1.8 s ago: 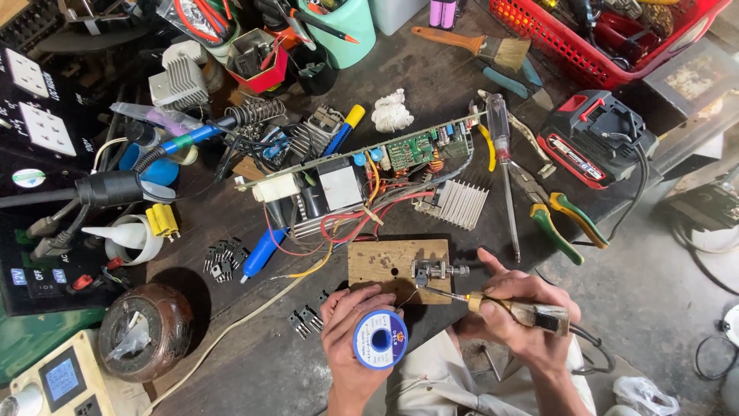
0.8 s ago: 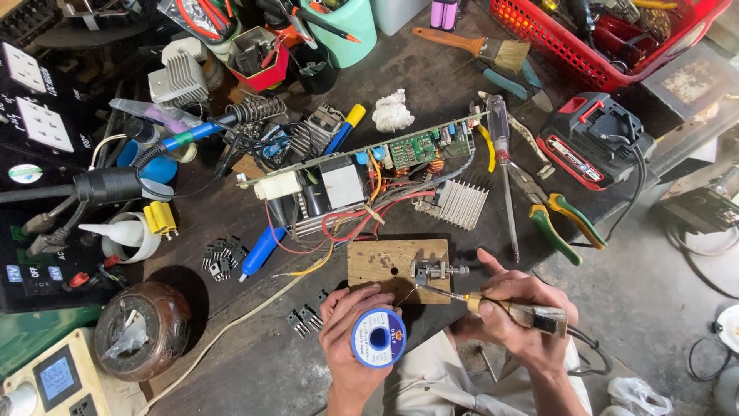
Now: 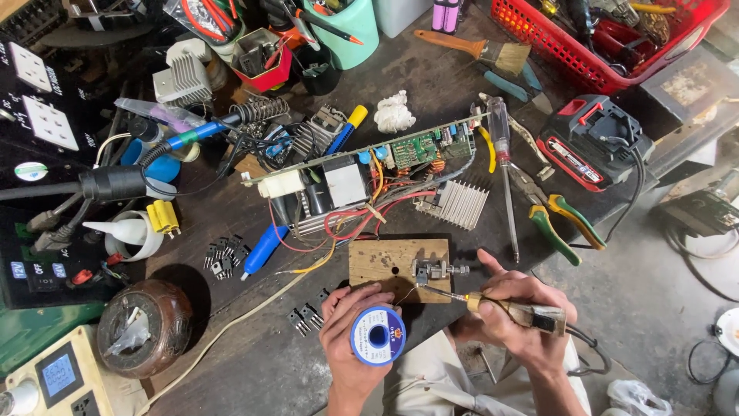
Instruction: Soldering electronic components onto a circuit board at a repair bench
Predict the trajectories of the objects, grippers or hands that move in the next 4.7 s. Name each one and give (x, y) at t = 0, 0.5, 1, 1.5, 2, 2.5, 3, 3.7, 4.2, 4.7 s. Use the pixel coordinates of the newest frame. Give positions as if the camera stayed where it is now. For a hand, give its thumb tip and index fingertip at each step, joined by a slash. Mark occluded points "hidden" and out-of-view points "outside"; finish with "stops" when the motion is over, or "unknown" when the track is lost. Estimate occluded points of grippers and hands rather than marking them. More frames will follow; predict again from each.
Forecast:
yellowish-handled soldering iron: (512, 312) (511, 311) (512, 312) (516, 313) (509, 314) (507, 313) (508, 312) (508, 315) (485, 362) (490, 361)
right hand: (480, 305)/(487, 300) (482, 303)/(489, 299) (481, 304)/(488, 300) (486, 305)/(492, 301) (480, 307)/(487, 301) (479, 304)/(483, 300) (478, 304)/(485, 301) (478, 306)/(484, 302) (461, 344)/(469, 342) (465, 346)/(472, 339)

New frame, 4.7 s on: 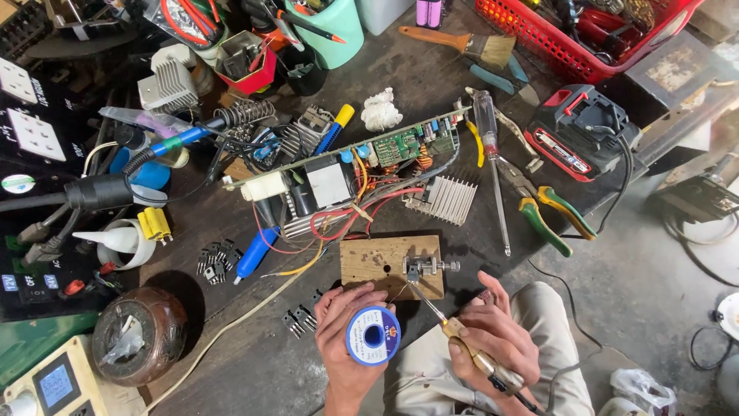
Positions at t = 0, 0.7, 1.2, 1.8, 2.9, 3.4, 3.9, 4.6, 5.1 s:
yellowish-handled soldering iron: (478, 356) (479, 345) (487, 334) (493, 338) (490, 333) (501, 331) stops
right hand: (454, 343)/(461, 335) (451, 331)/(463, 326) (456, 326)/(468, 318) (460, 330)/(472, 321) (457, 326)/(471, 315) (472, 326)/(483, 316) (468, 322)/(479, 315) stops

